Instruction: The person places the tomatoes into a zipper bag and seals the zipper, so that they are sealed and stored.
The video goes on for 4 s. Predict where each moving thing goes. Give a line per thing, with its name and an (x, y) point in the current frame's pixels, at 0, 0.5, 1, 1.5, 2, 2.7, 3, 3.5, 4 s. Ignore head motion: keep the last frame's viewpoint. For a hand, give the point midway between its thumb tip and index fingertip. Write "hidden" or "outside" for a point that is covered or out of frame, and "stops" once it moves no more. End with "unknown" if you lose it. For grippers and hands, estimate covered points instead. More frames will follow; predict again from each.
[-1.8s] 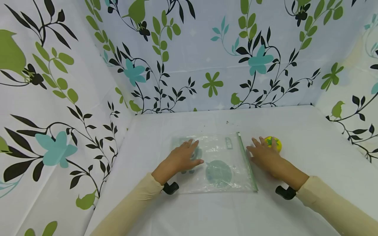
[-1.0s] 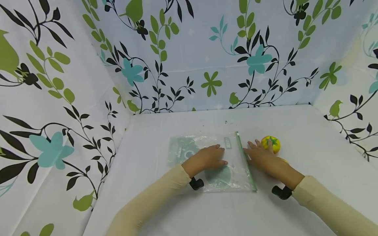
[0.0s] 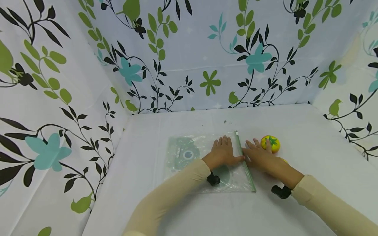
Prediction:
left hand: (233, 147) (230, 147) (219, 148) (210, 154) (208, 153) (207, 150) stops
right hand: (239, 156) (238, 157) (239, 157) (238, 157) (240, 156) (257, 140) (267, 141) (273, 144) (270, 144)

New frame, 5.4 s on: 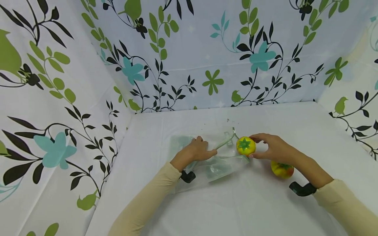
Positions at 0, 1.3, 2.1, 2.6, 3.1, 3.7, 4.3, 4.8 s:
yellow-red tomato: (246, 146) (228, 152) (226, 148) (223, 147) (222, 141) stops
right hand: (246, 147) (233, 151) (229, 155) (225, 159) (220, 154) (222, 154) (246, 148) (278, 158)

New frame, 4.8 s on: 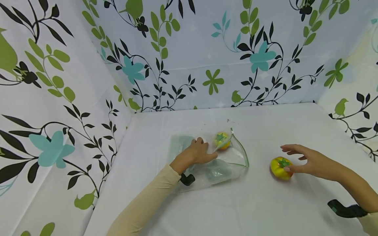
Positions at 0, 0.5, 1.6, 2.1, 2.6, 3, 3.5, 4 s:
yellow-red tomato: (282, 168) (282, 168) (277, 165) (264, 153) (247, 150) (239, 151) (230, 157) (229, 158)
right hand: (279, 158) (284, 167) (278, 165) (264, 154) (248, 151) (239, 152) (234, 156) (234, 157)

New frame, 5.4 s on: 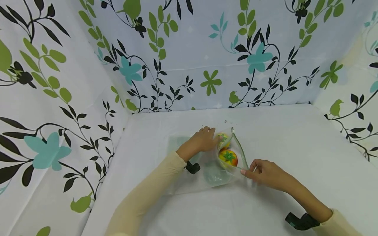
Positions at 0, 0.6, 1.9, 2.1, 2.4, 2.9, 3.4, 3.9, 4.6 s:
clear zipper bag with green seal: (206, 163) (206, 163) (210, 180) stops
yellow-red tomato: (223, 140) (223, 140) (206, 150) (205, 150) (204, 152) (205, 156) (203, 155) stops
yellow-red tomato: (228, 158) (228, 158) (226, 153) (225, 151) (224, 149) (225, 155) (223, 151) (221, 152) (220, 151)
left hand: (215, 133) (226, 129) (196, 136) (193, 136) (191, 137) (191, 138) (185, 141) (182, 143) (180, 143)
right hand: (243, 173) (242, 181) (247, 157) (248, 155) (248, 154) (249, 153) (249, 151) (247, 150) (244, 147)

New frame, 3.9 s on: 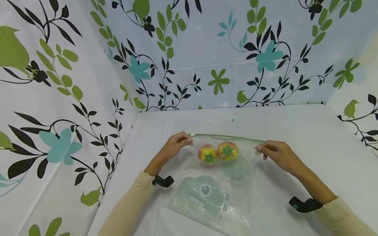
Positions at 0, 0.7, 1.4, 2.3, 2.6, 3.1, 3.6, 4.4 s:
yellow-red tomato: (227, 151) (226, 150) (225, 151) (224, 153) (223, 155) (220, 156) stops
right hand: (254, 150) (252, 147) (250, 146) (213, 139) (194, 139) (187, 139) stops

